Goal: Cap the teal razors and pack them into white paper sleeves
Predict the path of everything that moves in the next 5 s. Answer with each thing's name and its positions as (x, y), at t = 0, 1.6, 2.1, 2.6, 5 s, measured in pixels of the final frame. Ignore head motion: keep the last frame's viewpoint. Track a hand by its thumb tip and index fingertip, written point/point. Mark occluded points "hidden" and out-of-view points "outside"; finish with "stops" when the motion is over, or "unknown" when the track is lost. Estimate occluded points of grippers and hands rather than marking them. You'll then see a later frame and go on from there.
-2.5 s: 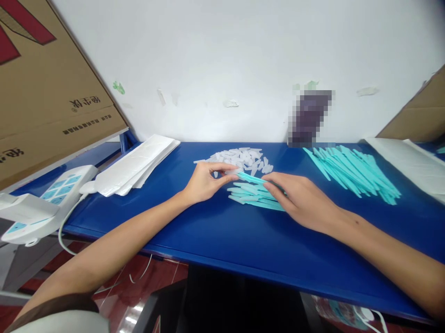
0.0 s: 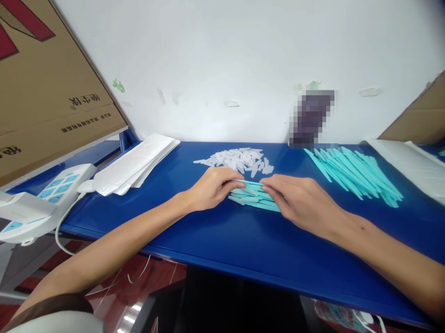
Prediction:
bunch of capped teal razors: (259, 198) (274, 174) (292, 171) (296, 173) hidden
white paper sleeve: (135, 162) (135, 162) (133, 153) hidden outside
right hand: (265, 189)/(262, 192) (260, 184)/(263, 186) (264, 176)/(275, 187) (264, 178)/(282, 189) outside

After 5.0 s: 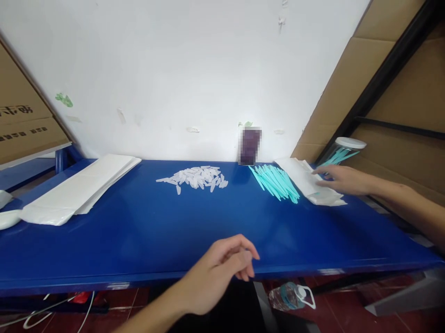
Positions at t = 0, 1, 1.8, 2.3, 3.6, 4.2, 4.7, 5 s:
white paper sleeve: (311, 180) (278, 178) stops
bunch of teal razors: hidden (270, 180) (211, 213) (211, 216) (211, 221) (209, 219) (212, 224) (212, 224)
left hand: (254, 249)/(260, 265) (177, 176)/(165, 188) (190, 195)/(192, 194) (198, 213)/(204, 196) (194, 205)/(200, 188) (191, 199)/(196, 187) (187, 193)/(191, 184) (190, 195)/(195, 188)
right hand: (315, 178)/(315, 176) (264, 185)/(271, 186) (214, 217)/(220, 211) (215, 210)/(212, 209) (212, 213)/(208, 215) (212, 213)/(207, 209) (216, 206)/(210, 204) (215, 210)/(216, 215)

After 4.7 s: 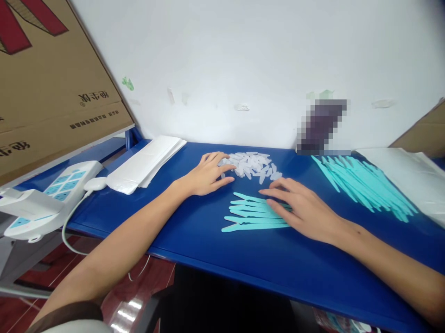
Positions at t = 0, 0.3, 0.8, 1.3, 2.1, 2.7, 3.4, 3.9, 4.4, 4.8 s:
pair of teal razors: hidden hidden hidden hidden hidden (263, 194) (272, 206) stops
pair of teal razors: hidden hidden hidden hidden hidden hidden (307, 170) (312, 176) (272, 194) (270, 189)
left hand: (234, 180)/(237, 170) (237, 183)/(241, 175) (244, 183)/(245, 186) (240, 178)/(241, 181) (240, 178)/(240, 181) (239, 171)/(244, 164) (250, 194)/(256, 189) (238, 172)/(240, 171) (227, 167)/(225, 170) (235, 176)/(235, 177)
right hand: (270, 202)/(260, 196) (269, 205)/(267, 210) (334, 161)/(341, 164) (331, 172)/(341, 181) unknown

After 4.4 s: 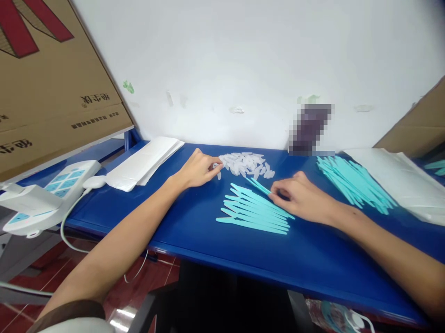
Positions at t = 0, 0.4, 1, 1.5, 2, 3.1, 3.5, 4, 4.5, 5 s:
pair of teal razors: (265, 191) (262, 186) (259, 192) (257, 194) (260, 193) (265, 185) (261, 187) (256, 185) (260, 184) (261, 180)
translucent razor cap: hidden hidden hidden (219, 175) (228, 175) (236, 179) (237, 182) (239, 183) hidden hidden
left hand: (223, 166)/(221, 169) (230, 174)/(230, 175) (238, 181)/(237, 167) (217, 173)/(221, 174) (224, 175)/(222, 177) (233, 177)/(234, 181) (235, 180)/(236, 183) (240, 181)/(243, 187) (229, 172)/(237, 168) (234, 173)/(236, 173)
right hand: (270, 195)/(279, 204) (264, 187)/(268, 194) (264, 193)/(265, 194) (261, 196)/(261, 197) (271, 197)/(270, 202) (272, 187)/(267, 189) (271, 191)/(264, 188) (269, 191)/(257, 187) (277, 189)/(258, 180) (277, 186)/(260, 176)

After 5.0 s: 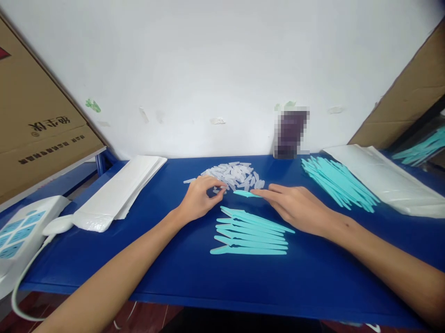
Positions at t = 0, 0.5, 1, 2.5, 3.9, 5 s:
pair of teal razors: (253, 195) (251, 196) (246, 197) (259, 211) stops
left hand: (224, 190)/(226, 190) (229, 195)/(228, 194) (233, 197)/(231, 195) (220, 195)/(222, 195) (227, 191)/(229, 190) (234, 193)/(234, 195)
right hand: (270, 199)/(251, 190) (270, 200)/(251, 190) (264, 204)/(243, 192) (270, 221)/(276, 226) (271, 192)/(270, 196) (268, 194)/(267, 196)

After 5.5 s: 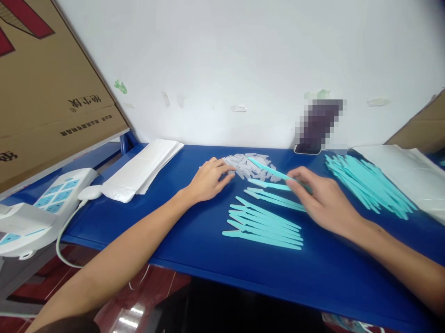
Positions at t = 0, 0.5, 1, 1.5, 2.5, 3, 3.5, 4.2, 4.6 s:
teal razor: (276, 173) (284, 179) (274, 186) (271, 189) hidden hidden hidden hidden hidden
pair of teal razors: hidden hidden hidden hidden (268, 213) (267, 214) (273, 178) (280, 178) (274, 184)
translucent razor cap: hidden (230, 182) (238, 184) (247, 186) hidden hidden hidden hidden hidden
translucent razor cap: hidden hidden hidden hidden hidden hidden hidden (232, 174) (236, 187)
left hand: (236, 175)/(238, 172) (229, 183)/(232, 183) (235, 184)/(235, 186) (244, 185)/(246, 186) (219, 171)/(225, 166) (220, 171)/(225, 166) (217, 173)/(231, 170) (229, 178)/(231, 179) (232, 189)/(231, 189)
right hand: (287, 181)/(288, 185) (295, 182)/(297, 189) (286, 189)/(283, 191) (284, 193)/(282, 195) (273, 216)/(275, 216) (279, 218)/(287, 223) (287, 186)/(283, 186) (284, 189)/(281, 187) (283, 188)/(281, 195)

